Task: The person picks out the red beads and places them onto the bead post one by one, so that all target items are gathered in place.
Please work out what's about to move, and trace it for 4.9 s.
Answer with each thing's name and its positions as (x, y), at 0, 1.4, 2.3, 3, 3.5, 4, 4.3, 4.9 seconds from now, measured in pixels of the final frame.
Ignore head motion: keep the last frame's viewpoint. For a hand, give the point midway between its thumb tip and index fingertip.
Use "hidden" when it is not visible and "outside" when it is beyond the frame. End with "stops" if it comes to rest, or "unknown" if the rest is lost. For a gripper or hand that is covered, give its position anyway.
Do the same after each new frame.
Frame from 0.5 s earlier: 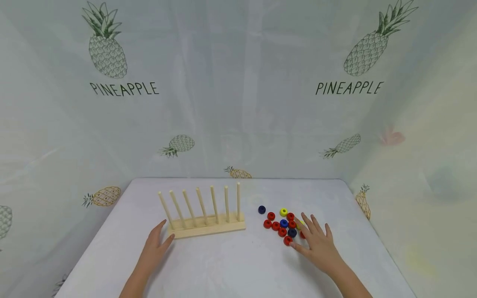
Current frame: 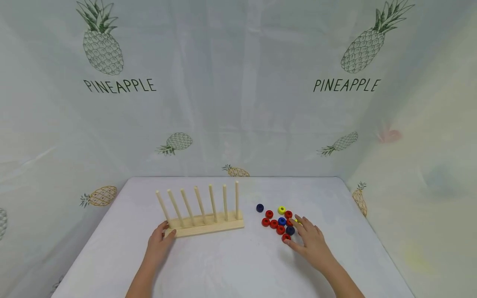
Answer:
red bead: (285, 238) (285, 238) (286, 236) (286, 235) (287, 236) (290, 239) (283, 238) (261, 227)
left hand: (168, 229) (171, 232) (171, 231) (172, 227) (172, 230) (173, 238) (173, 237) (173, 229)
right hand: (290, 233) (288, 239) (290, 241) (289, 241) (290, 242) (293, 242) (285, 240) (262, 230)

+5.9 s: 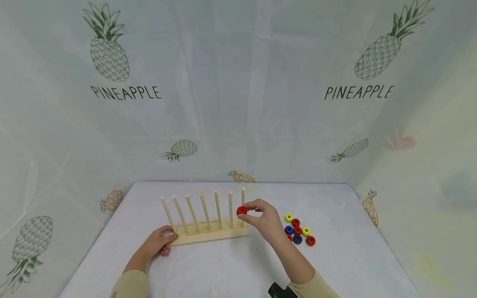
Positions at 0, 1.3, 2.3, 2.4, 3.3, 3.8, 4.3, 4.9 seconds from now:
red bead: (241, 211) (212, 188) (203, 190) (203, 192) (202, 194) stops
right hand: (241, 214) (209, 190) (201, 194) (201, 195) (200, 198) stops

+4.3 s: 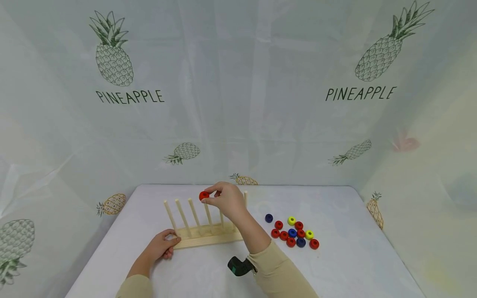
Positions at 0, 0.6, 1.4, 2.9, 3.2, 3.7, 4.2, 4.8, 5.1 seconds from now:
wooden bead post rack: (210, 225) (210, 225) (211, 226) (211, 225) (211, 225) (212, 225) (215, 223) (221, 222) (226, 222)
red bead: (204, 195) (204, 198) (225, 230) stops
left hand: (178, 241) (178, 240) (179, 240) (175, 238) (175, 238) (176, 237) (180, 235) (187, 234) (192, 232)
right hand: (202, 199) (201, 203) (202, 201) (250, 208) (256, 214) (266, 221) (276, 229) (276, 232) (276, 233)

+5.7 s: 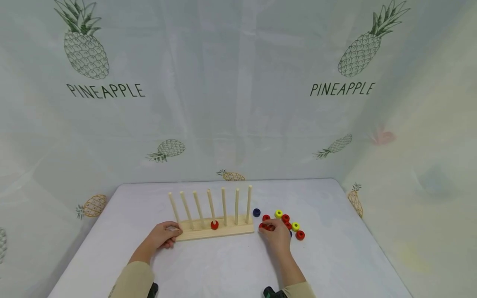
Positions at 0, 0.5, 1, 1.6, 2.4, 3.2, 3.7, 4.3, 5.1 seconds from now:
red bead: (263, 227) (263, 226) (263, 227) (258, 226) (245, 222) (231, 208) (222, 201) (214, 194) (209, 190)
right hand: (263, 230) (263, 230) (263, 231) (258, 230) (243, 224) (230, 212) (221, 204) (213, 197) (208, 192)

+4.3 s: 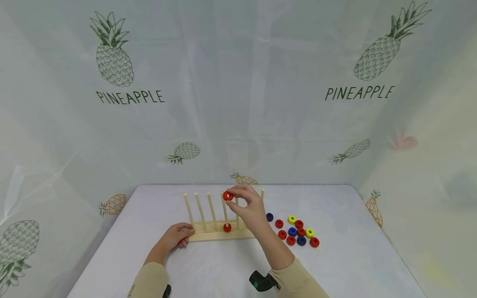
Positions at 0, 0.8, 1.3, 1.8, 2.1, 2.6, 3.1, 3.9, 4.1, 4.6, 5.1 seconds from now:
red bead: (227, 195) (223, 192) (222, 192) (223, 192) (222, 192) (221, 192) (221, 192) (221, 193) (222, 194) (223, 198) (227, 224)
right hand: (227, 199) (222, 194) (221, 194) (221, 194) (221, 193) (220, 193) (218, 193) (218, 195) (219, 196) (220, 197) (224, 197)

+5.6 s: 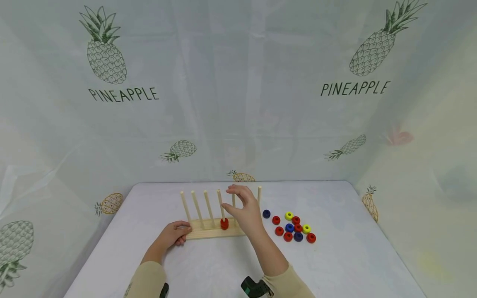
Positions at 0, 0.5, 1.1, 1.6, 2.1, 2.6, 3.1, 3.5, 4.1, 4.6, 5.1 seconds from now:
right hand: (225, 200) (239, 204) (252, 216) (261, 224) (272, 228) (278, 231) stops

